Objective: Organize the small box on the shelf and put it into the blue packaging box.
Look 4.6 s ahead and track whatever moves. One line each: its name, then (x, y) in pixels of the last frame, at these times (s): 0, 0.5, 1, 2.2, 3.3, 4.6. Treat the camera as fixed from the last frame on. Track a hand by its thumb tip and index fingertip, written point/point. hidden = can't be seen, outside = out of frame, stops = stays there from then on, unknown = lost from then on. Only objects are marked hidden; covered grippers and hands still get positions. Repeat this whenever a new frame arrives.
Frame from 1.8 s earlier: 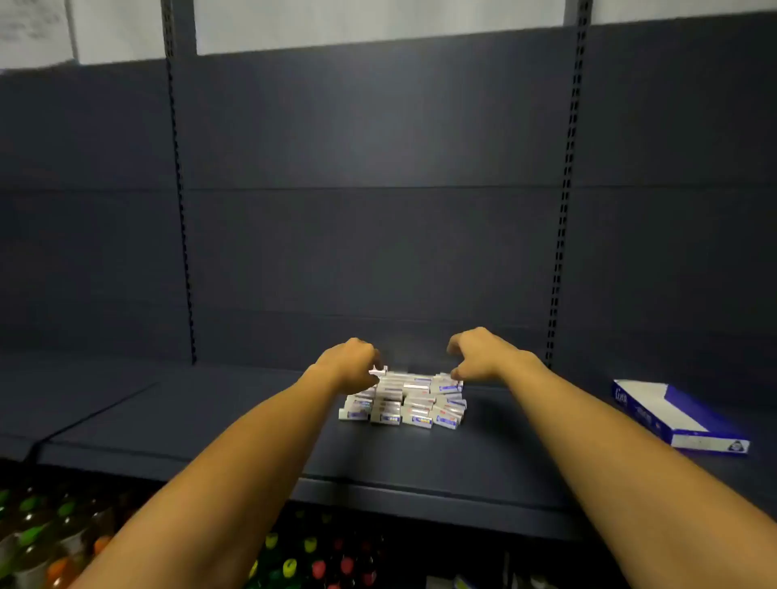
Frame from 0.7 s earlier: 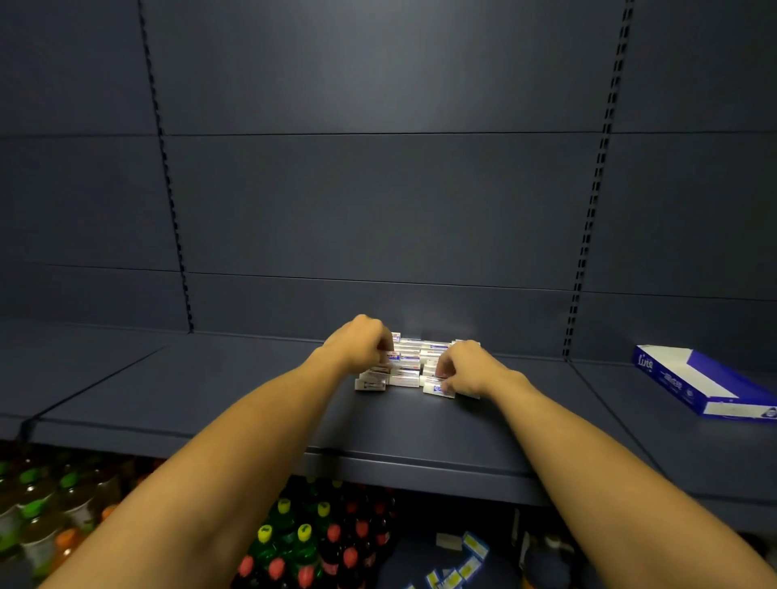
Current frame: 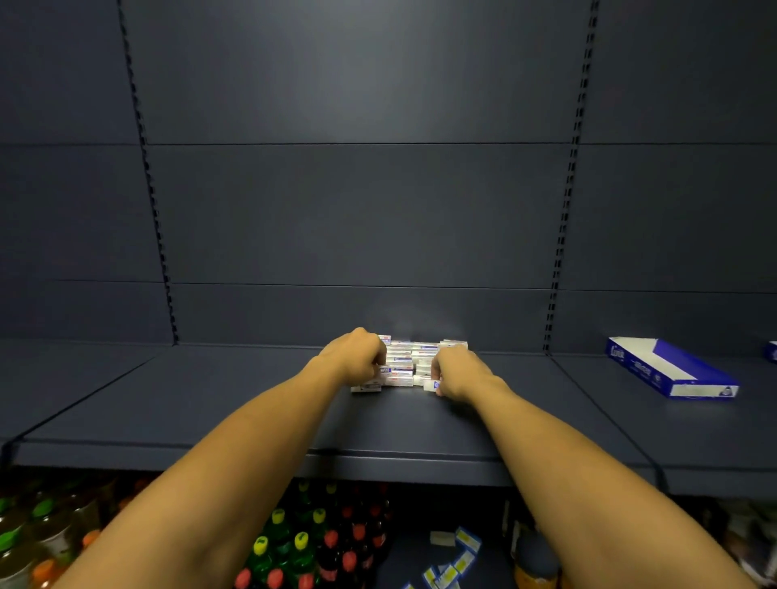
small white box with blue label: (426, 353) (458, 350) (590, 372) (661, 350) (633, 339) (633, 350)
small white box with blue label: (433, 386) (542, 370) (724, 400) (761, 367) (664, 337) (649, 346)
left hand: (369, 368)/(377, 364) (436, 356)/(448, 359) (570, 368)/(581, 369) (651, 349)/(649, 345) (628, 337)/(625, 335) (620, 340)/(620, 341)
right hand: (446, 387)/(438, 381) (563, 373)/(547, 370) (753, 408)/(738, 399) (767, 372)/(759, 363) (672, 344)/(662, 339) (658, 342)/(646, 341)

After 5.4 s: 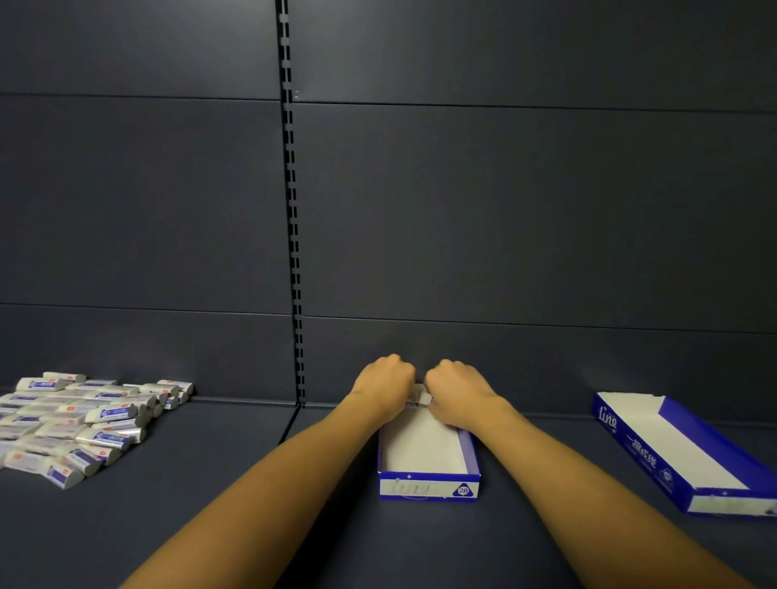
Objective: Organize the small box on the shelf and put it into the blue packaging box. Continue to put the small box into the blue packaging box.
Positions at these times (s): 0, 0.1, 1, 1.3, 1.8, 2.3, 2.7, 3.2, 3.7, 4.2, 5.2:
left hand: (397, 385)/(399, 384) (396, 385)/(399, 386) (379, 376)/(388, 368) (306, 384)/(305, 386) (77, 450)/(78, 446) outside outside outside outside outside outside
right hand: (436, 396)/(437, 394) (436, 396)/(434, 391) (437, 359)/(427, 356) (380, 371)/(370, 373) (230, 424)/(221, 426) (90, 493)/(95, 481) (60, 454)/(63, 447) (74, 399)/(60, 398) (45, 398)/(35, 394) (29, 405)/(24, 405) (21, 426)/(25, 417)

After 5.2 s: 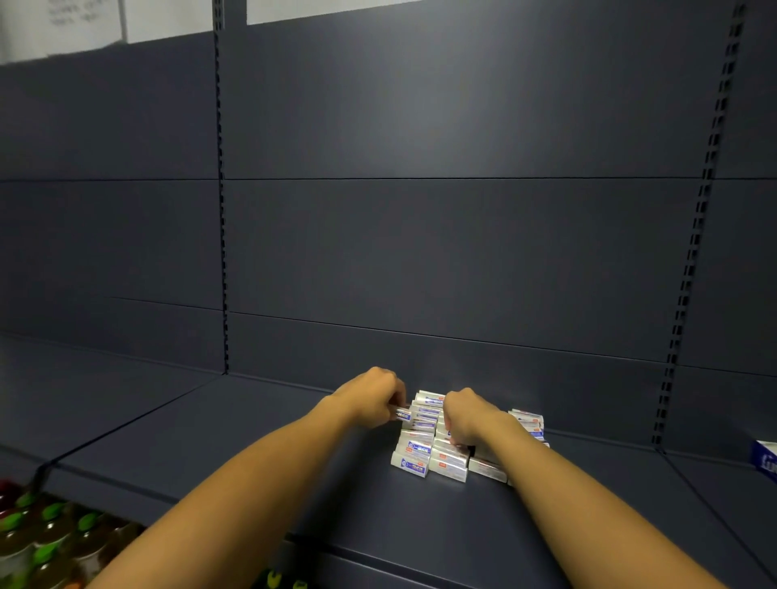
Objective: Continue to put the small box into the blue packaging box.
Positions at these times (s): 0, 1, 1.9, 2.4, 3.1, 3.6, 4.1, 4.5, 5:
small white box with blue label: (399, 414) (458, 391) (701, 463) outside outside outside outside outside outside
small white box with blue label: hidden (497, 397) outside outside outside outside outside outside outside
left hand: (393, 407)/(400, 404) (448, 396)/(454, 390) (679, 462)/(690, 458) outside outside outside outside outside outside
right hand: (461, 435)/(452, 427) (505, 405)/(504, 397) outside outside outside outside outside outside outside

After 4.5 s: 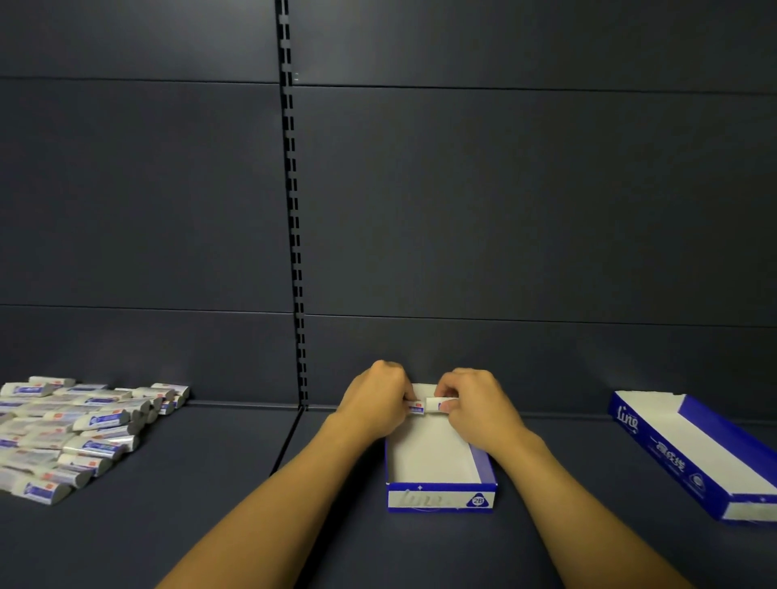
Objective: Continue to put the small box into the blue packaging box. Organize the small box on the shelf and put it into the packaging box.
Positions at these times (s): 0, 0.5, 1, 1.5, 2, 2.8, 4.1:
small white box with blue label: (439, 406) (437, 410) (434, 415) (438, 415) (448, 423) (448, 423) hidden
left hand: (405, 397)/(412, 394) (402, 398)/(407, 393) (404, 399)/(410, 395) (406, 400)/(403, 396) (296, 396)/(288, 409) outside outside
right hand: (451, 403)/(439, 401) (445, 404)/(438, 398) (444, 404)/(440, 402) (448, 406)/(439, 400) (414, 379)/(406, 382) (215, 447)/(209, 438) (26, 412)/(34, 409)

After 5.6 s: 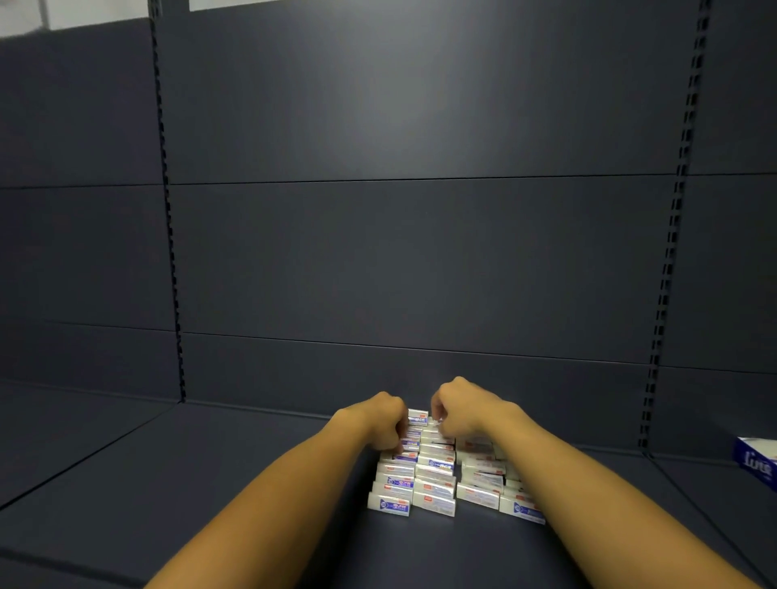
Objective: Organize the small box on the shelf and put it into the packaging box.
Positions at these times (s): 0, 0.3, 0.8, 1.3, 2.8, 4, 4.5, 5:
small white box with blue label: hidden (399, 423) (354, 392) (342, 405) (725, 535) outside outside outside
small white box with blue label: hidden hidden hidden (432, 432) outside outside outside outside
left hand: (397, 447)/(402, 434) (394, 432)/(395, 419) (346, 399)/(347, 389) (332, 411)/(334, 404) (695, 530)/(698, 518) outside outside outside
right hand: (447, 427)/(437, 423) (450, 417)/(438, 416) (406, 419)/(401, 408) (437, 437)/(429, 425) outside outside outside outside

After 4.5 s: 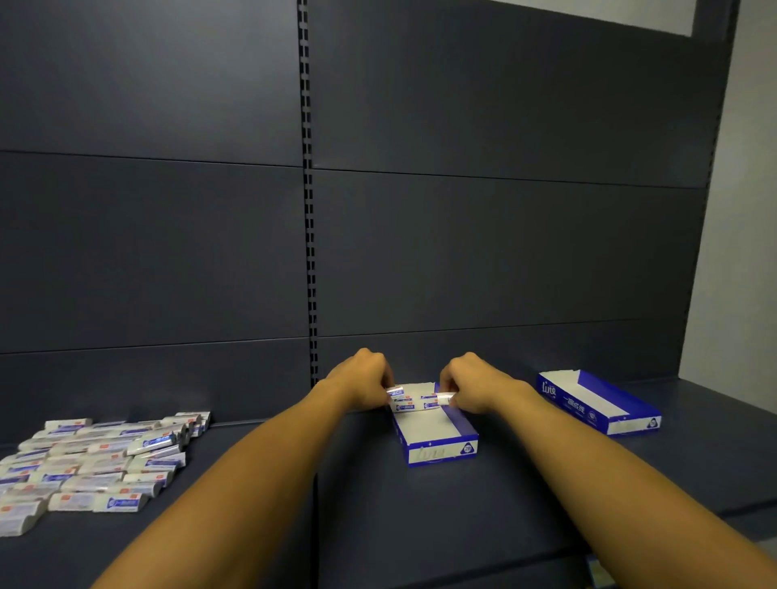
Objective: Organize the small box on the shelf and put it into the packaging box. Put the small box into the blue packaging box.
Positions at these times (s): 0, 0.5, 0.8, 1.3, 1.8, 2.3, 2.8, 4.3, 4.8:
small white box with blue label: (393, 391) (412, 389) (413, 401) (411, 409) (405, 413) (406, 413) (401, 414) (401, 414) hidden
small white box with blue label: (446, 398) (445, 387) (442, 385) (426, 389) (418, 406) (419, 411) (428, 410) (428, 410) hidden
left hand: (388, 397)/(388, 391) (404, 389)/(405, 383) (407, 399)/(405, 394) (402, 409)/(401, 405) (394, 408)/(394, 408) (396, 408)/(394, 403) (366, 381)/(369, 374) outside outside
right hand: (454, 402)/(444, 395) (448, 390)/(441, 385) (447, 385)/(439, 383) (430, 391)/(422, 387) (424, 402)/(416, 398) (418, 403)/(416, 396) (427, 373)/(410, 371) (158, 479)/(161, 464) (119, 463)/(111, 458)

